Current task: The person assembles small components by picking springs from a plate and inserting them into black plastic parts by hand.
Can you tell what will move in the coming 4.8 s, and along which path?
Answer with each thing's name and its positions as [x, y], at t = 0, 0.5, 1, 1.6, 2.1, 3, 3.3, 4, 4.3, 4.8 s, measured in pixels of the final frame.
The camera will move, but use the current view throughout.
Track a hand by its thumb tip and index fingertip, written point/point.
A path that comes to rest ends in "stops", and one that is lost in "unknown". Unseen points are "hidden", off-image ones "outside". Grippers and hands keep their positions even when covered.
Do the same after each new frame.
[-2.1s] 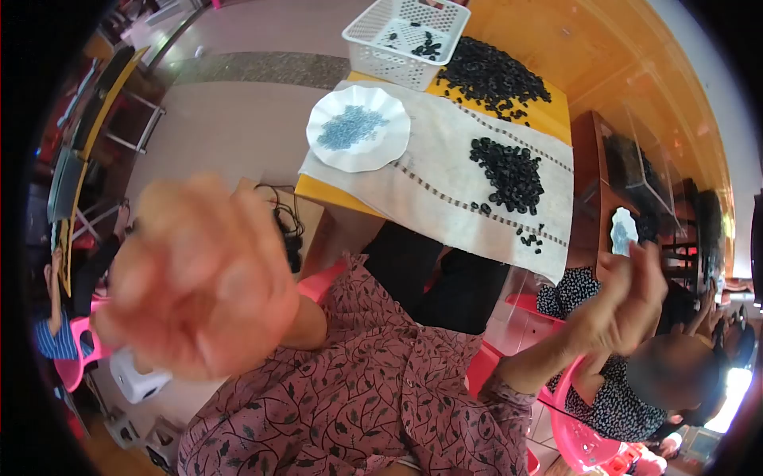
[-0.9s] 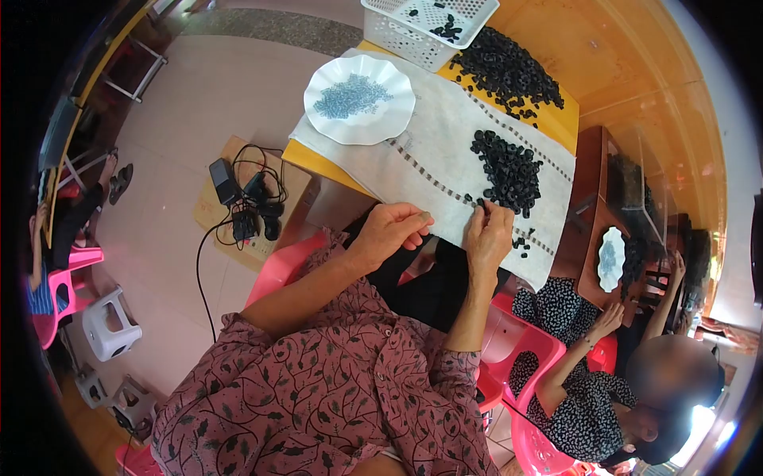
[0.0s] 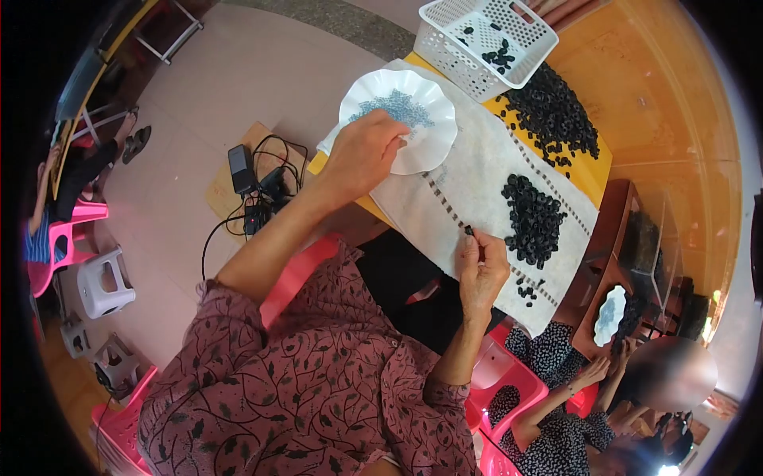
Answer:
left hand: [397, 138]/[405, 130] [411, 135]/[431, 121] [445, 142]/[461, 134] [440, 132]/[437, 126] [419, 136]/[424, 129] [453, 140]/[461, 131] [456, 159]/[471, 147] [434, 143]/[439, 133] [474, 142]/[479, 133] [465, 179]/[474, 154]

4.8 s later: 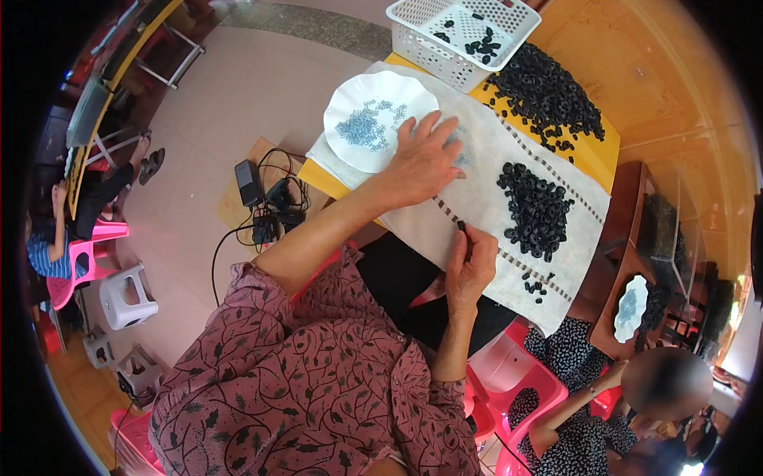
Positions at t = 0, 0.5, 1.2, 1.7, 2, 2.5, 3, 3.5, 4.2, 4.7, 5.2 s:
black oval plastic part: [461, 225] [462, 225] [461, 224] [462, 225] [461, 224] [461, 224] [462, 225] [463, 226] [465, 225] [466, 226] [476, 230]
left hand: [452, 171]/[458, 144] [449, 184]/[447, 147] [415, 166]/[422, 142] [413, 148]/[420, 141] [440, 160]/[453, 150] [444, 194]/[462, 182] [436, 195]/[447, 179] [452, 187]/[464, 167] [448, 196]/[465, 176] [446, 193]/[454, 188] [450, 202]/[463, 193]

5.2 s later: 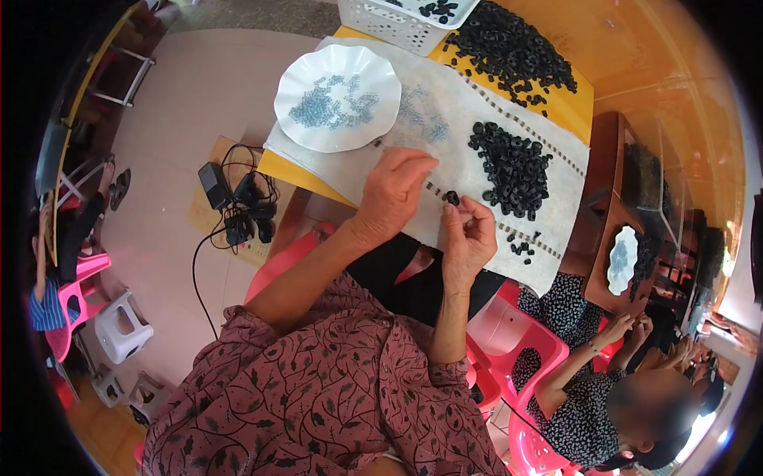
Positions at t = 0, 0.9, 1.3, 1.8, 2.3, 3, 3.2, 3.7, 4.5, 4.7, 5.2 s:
black oval plastic part: [452, 198] [433, 189] [409, 162] [407, 156] [415, 164] [418, 167] [421, 170] [424, 175] [414, 167] [397, 152] [395, 152]
small black plastic insert: hidden hidden hidden hidden hidden [468, 158] [454, 171] [445, 180] [445, 173] [444, 169] [439, 167]
left hand: [419, 171]/[432, 160] [430, 197]/[439, 180] [410, 169]/[419, 154] [401, 160]/[415, 151] [407, 165]/[420, 156] [409, 167]/[423, 159] [411, 170]/[426, 162] [413, 173]/[430, 166] [405, 165]/[418, 160] [387, 150]/[401, 146] [385, 148]/[399, 145]
right hand: [448, 208]/[463, 200] [444, 203]/[450, 191] [448, 183]/[451, 175] [457, 155]/[460, 151] [488, 166]/[491, 163] [471, 161]/[470, 162] [462, 174]/[460, 170] [450, 188]/[454, 175] [447, 183]/[448, 171] [448, 174]/[448, 161] [426, 158]/[426, 152]

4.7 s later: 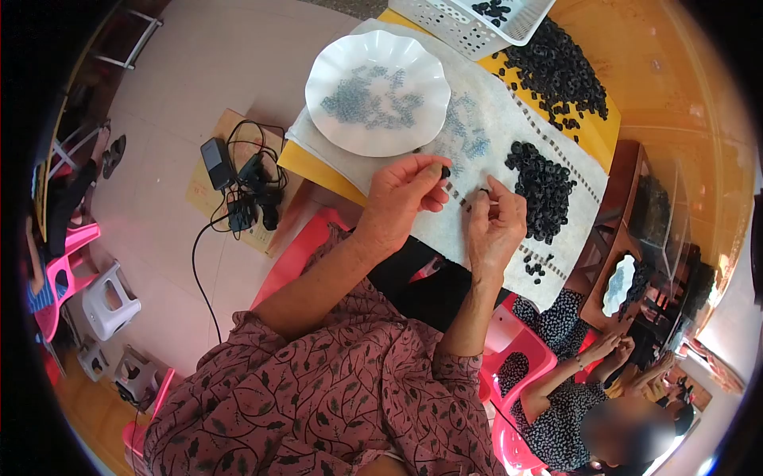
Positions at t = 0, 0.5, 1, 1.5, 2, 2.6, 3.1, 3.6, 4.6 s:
black oval plastic part: [445, 171] [443, 171] [452, 180] [463, 195] [472, 227] [466, 201] [467, 202] [471, 210] [482, 219]
small black plastic insert: [484, 192] [482, 190] [480, 189] [477, 188] [477, 188] [477, 188] [480, 206] [483, 224] [487, 227]
left hand: [435, 168]/[449, 165] [434, 166]/[447, 162] [444, 175]/[456, 170] [455, 191]/[471, 185] [468, 221]/[481, 220] [457, 195]/[470, 193] [459, 197]/[470, 193] [463, 204]/[474, 199] [473, 218]/[484, 210]
right hand: [487, 197]/[489, 184] [467, 176]/[468, 170] [481, 193]/[481, 187] [478, 210]/[480, 203] [479, 232]/[479, 233] [481, 202]/[483, 179] [485, 203]/[490, 201] [487, 228]/[489, 216] [491, 232]/[494, 225]

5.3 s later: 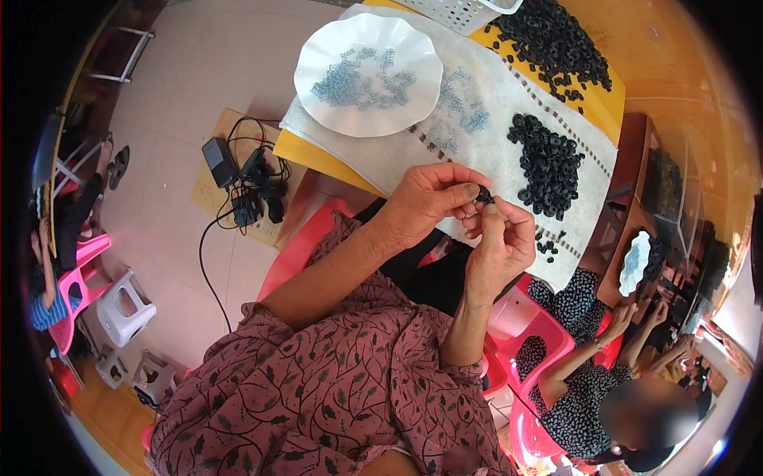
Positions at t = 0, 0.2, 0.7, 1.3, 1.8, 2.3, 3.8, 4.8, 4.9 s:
black oval plastic part: [483, 193] [483, 194] [486, 198] [484, 204] [485, 210] [485, 216] [463, 200] stops
small black plastic insert: [489, 200] [489, 200] [488, 202] [486, 206] [487, 212] [486, 217] [465, 203] stops
left hand: [474, 190]/[486, 184] [473, 190]/[485, 185] [476, 197]/[488, 191] [476, 200]/[486, 195] [476, 204]/[486, 201] [477, 207]/[489, 208] [472, 202]/[475, 194] [457, 168]/[467, 161] [456, 164]/[466, 159]
right hand: [495, 206]/[497, 199] [493, 205]/[497, 199] [490, 207]/[495, 204] [488, 214]/[494, 210] [490, 220]/[493, 214] [494, 222]/[491, 217] [523, 193]/[533, 203] [472, 183]/[474, 176] [473, 179]/[473, 170]

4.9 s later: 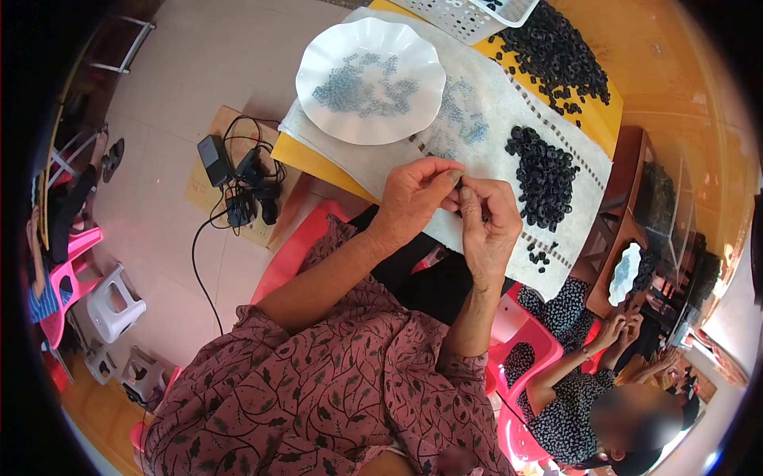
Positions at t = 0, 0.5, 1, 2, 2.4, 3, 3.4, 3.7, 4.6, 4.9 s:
black oval plastic part: [459, 183] [461, 171] [462, 173] [463, 177] [465, 181] [467, 188] [478, 195] [481, 199] [472, 199] [471, 195]
small metal spring: hidden hidden hidden [506, 173] [501, 178] [486, 191] [484, 196] [484, 200] [474, 199] [473, 195]
right hand: [471, 191]/[471, 183] [485, 144]/[488, 142] [482, 146]/[486, 139] [508, 180]/[513, 172] [508, 180]/[513, 173] [491, 200]/[502, 186] [492, 204]/[504, 192] [493, 209]/[506, 202] [515, 206]/[520, 199] [521, 176]/[528, 179]

